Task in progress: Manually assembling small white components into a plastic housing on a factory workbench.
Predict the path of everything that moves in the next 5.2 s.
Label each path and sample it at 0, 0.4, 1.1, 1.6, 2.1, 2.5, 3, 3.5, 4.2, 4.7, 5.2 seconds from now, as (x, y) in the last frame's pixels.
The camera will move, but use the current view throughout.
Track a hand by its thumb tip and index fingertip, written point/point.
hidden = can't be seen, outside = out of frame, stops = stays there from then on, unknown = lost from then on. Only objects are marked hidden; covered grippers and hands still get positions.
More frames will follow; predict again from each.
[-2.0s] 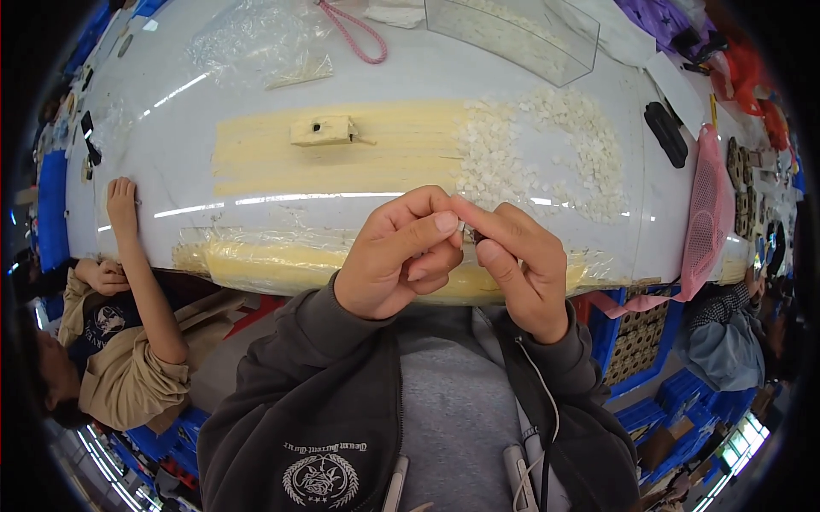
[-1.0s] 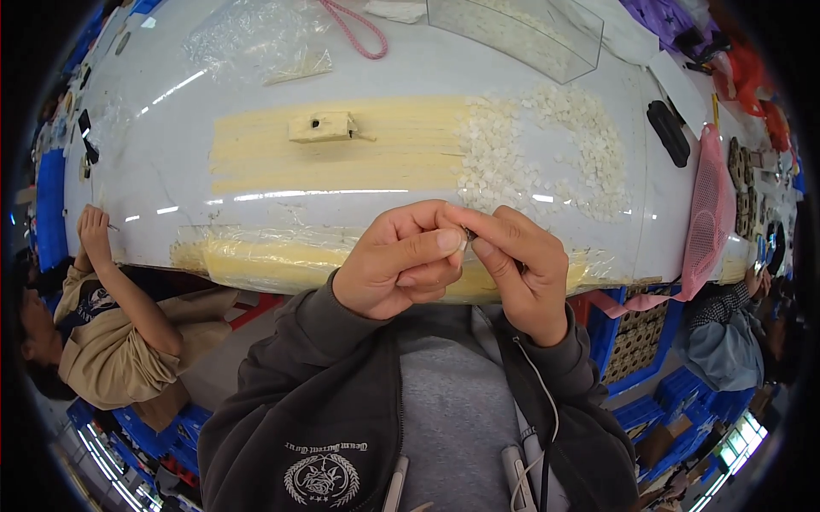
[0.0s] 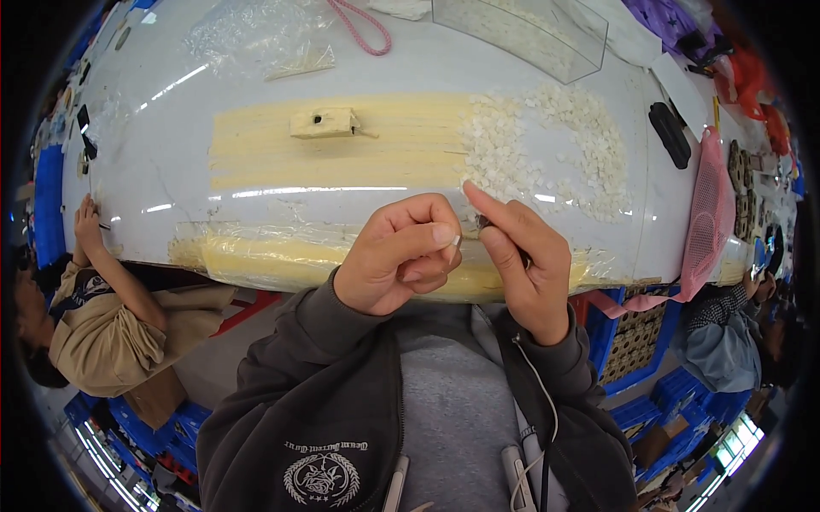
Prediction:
dark metal craft knife: (483, 221) (481, 156) (471, 150) (512, 207) (522, 228) (471, 248) (470, 253) (470, 249) (474, 248) hidden hidden
tiny white plastic part: hidden hidden hidden (469, 215) (462, 239) stops
left hand: (465, 238)/(459, 243) (439, 231)/(427, 238) (459, 207)/(465, 219) (480, 229)/(490, 245) (478, 235)/(486, 249) (468, 233)/(473, 244) (469, 238)/(474, 251) (470, 238)/(475, 254) (474, 238)/(480, 250) stops
right hand: (504, 243)/(493, 200) (505, 173)/(506, 158) (489, 180)/(497, 173) (496, 226)/(490, 218) (495, 249)/(490, 231) (501, 264)/(480, 222) (500, 266)/(480, 228) (504, 263)/(481, 224) (506, 262)/(484, 222) unknown

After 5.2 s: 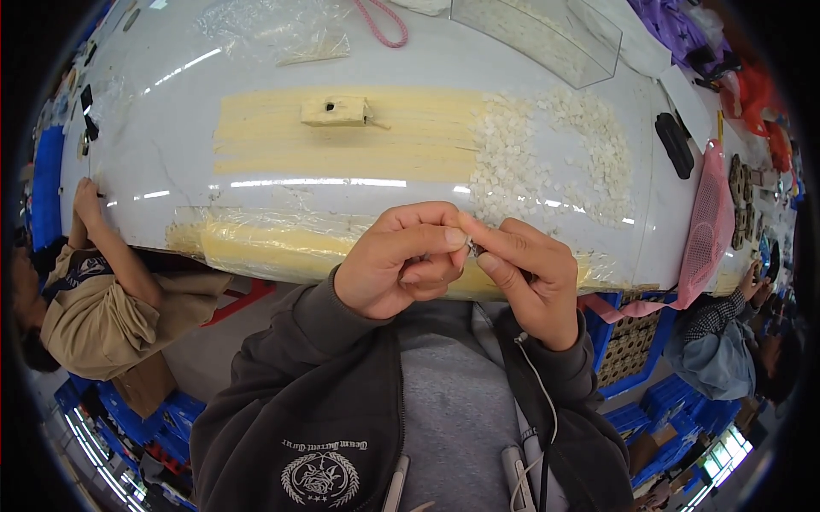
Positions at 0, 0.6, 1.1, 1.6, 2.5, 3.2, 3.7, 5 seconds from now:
dark metal craft knife: hidden (508, 222) (548, 196) (553, 196) (520, 217) (510, 198) (506, 214) (462, 242)
tiny white plastic part: (468, 239) (469, 235) (488, 140) hidden hidden hidden hidden hidden
left hand: (476, 237)/(484, 250) (479, 236)/(479, 254) (502, 146)/(492, 166) (497, 7)/(513, 17) (489, 142)/(513, 143) (448, 215)/(458, 202) (470, 231)/(474, 225) (463, 226)/(474, 229)

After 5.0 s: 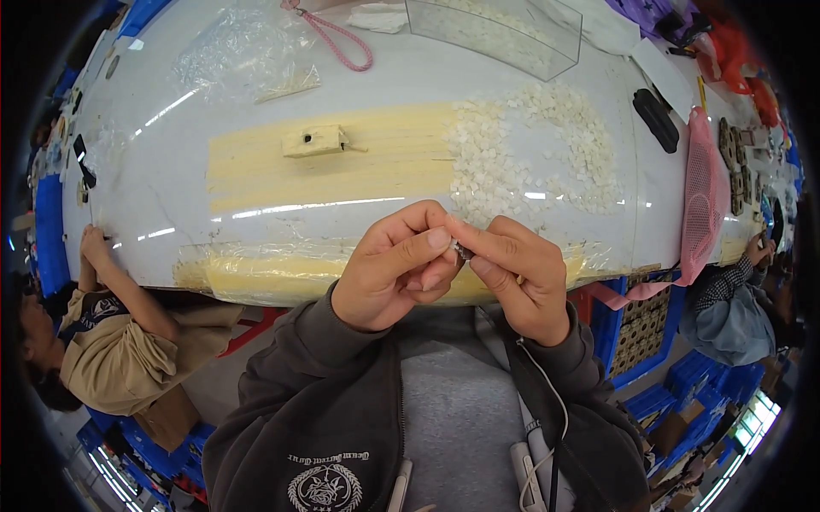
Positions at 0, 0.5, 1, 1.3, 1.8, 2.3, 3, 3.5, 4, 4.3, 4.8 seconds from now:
dark metal craft knife: (464, 253) (465, 258) (463, 259) (466, 261) (465, 259) (505, 226) (481, 204) (474, 191) (522, 211) (519, 224) (479, 255)
tiny white plastic part: hidden hidden hidden hidden hidden hidden hidden hidden (475, 222) (467, 233) (464, 245)
left hand: (461, 238)/(473, 239) (461, 241)/(473, 242) (459, 243)/(474, 242) (464, 245)/(475, 243) (463, 243)/(473, 244) (474, 237)/(475, 251) (421, 251)/(414, 258) (441, 242)/(436, 251) (490, 227)/(503, 236) (484, 234)/(490, 247) (469, 239)/(477, 250)
right hand: (497, 266)/(476, 226) (499, 269)/(477, 231) (497, 271)/(474, 232) (502, 275)/(476, 237) (501, 272)/(475, 237) (511, 239)/(507, 201) (493, 217)/(496, 205) (504, 201)/(504, 191) (502, 224)/(501, 221) (500, 236)/(494, 225) (507, 266)/(481, 220)

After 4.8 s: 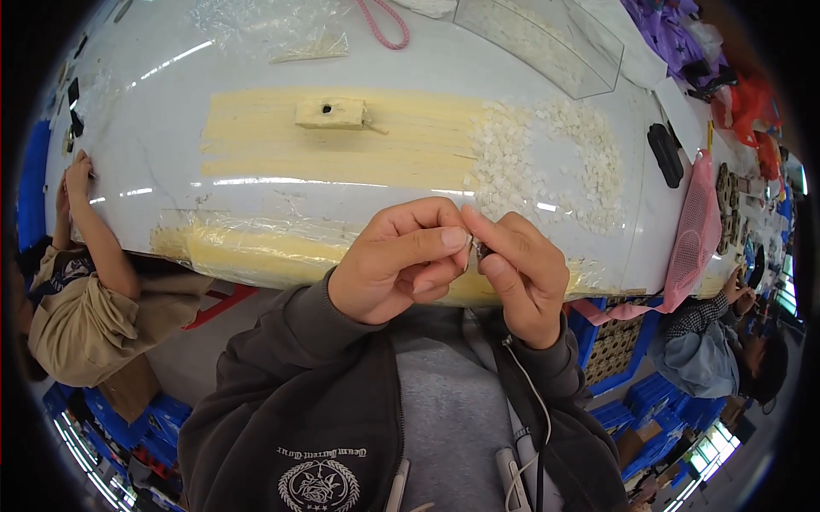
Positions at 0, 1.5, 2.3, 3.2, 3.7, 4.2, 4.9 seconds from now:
dark metal craft knife: (482, 251) (526, 193) (521, 227) (467, 257) (467, 259) (470, 258) (494, 188)
tiny white plastic part: (470, 239) (424, 237) hidden hidden hidden hidden hidden
tiny white plastic part: hidden hidden (463, 218) (458, 245) (459, 247) hidden hidden
left hand: (476, 234)/(482, 246) (449, 239)/(432, 243) (476, 222)/(479, 233) (466, 234)/(472, 251) (469, 236)/(475, 253) unknown
right hand: (506, 266)/(489, 217) (537, 206)/(535, 178) (497, 234)/(495, 214) (500, 270)/(479, 230) (500, 274)/(480, 234) (501, 271)/(482, 230) (521, 196)/(521, 176)

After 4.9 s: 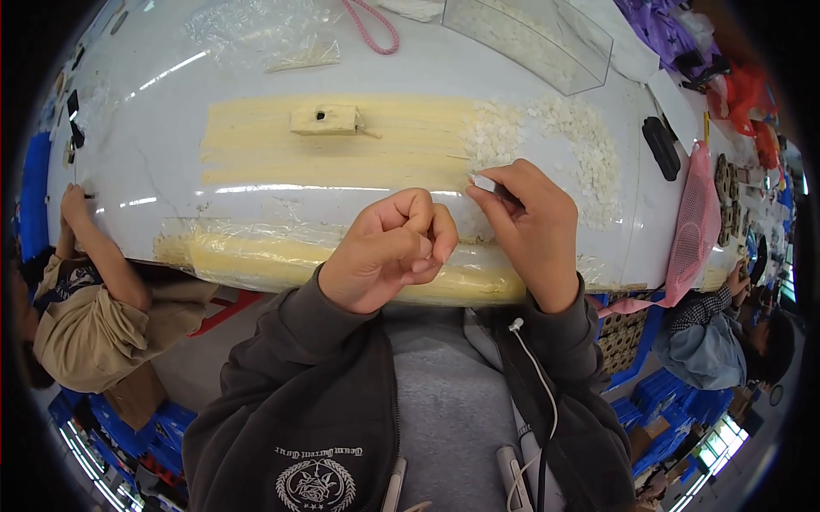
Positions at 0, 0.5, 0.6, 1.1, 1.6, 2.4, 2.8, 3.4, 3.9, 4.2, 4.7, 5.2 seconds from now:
dark metal craft knife: (489, 187) (454, 157) (451, 158) (483, 196) (458, 236) (460, 243) (462, 240) (465, 246) (506, 219) (529, 198) (476, 162) (507, 210)
tiny white plastic part: hidden hidden hidden hidden (448, 228) (451, 236) (452, 233) (456, 237) (465, 239) (466, 257) hidden hidden
left hand: (451, 245)/(438, 242) (436, 240)/(438, 239) (436, 233)/(442, 236) (464, 220)/(474, 229) (455, 218)/(469, 226) (454, 232)/(466, 232) (455, 230)/(469, 231) (466, 229)/(474, 237) (476, 231)/(479, 253) (476, 257)/(472, 268) (459, 250)/(452, 244) (469, 229)/(470, 238)
right hand: (517, 194)/(517, 174) (496, 182)/(501, 165) (494, 184)/(499, 169) (497, 226)/(493, 215) (491, 252)/(470, 214) (494, 259)/(473, 220) (496, 258)/(474, 218) (499, 261)/(476, 222) (505, 241)/(501, 196) (519, 213)/(518, 193) (508, 173)/(508, 168) (487, 239)/(484, 219)

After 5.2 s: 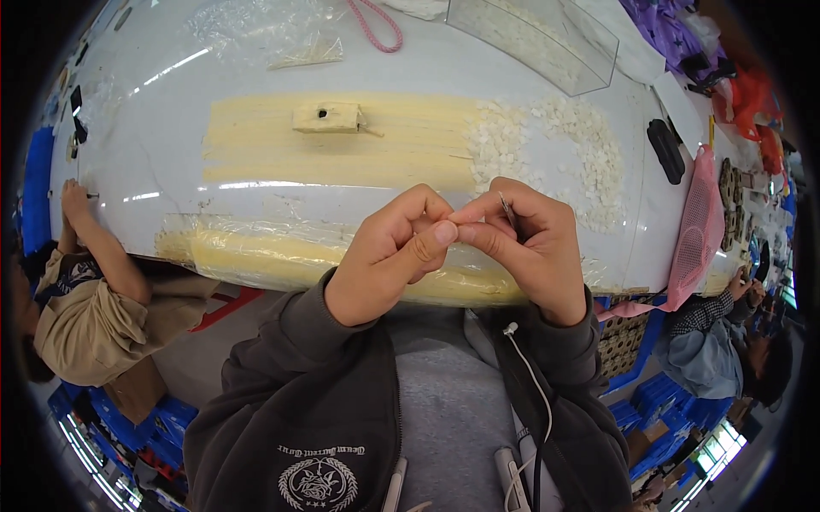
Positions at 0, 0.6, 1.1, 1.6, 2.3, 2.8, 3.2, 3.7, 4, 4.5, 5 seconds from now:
dark metal craft knife: (509, 211) (458, 243) (458, 241) (460, 243) (478, 215) (515, 210) (483, 180) (476, 158) (475, 151) (472, 146) (501, 183)
tiny white plastic part: hidden (450, 233) (450, 235) (452, 234) (456, 232) (465, 249) hidden hidden hidden hidden hidden
right hand: (489, 240)/(485, 220) (494, 260)/(472, 215) (493, 259)/(471, 216) (494, 259)/(471, 215) (493, 245)/(483, 200) (510, 227)/(508, 206) (509, 192)/(506, 171) (501, 172)/(503, 161) (502, 166)/(506, 154) (501, 165)/(506, 158) (494, 208)/(493, 202)

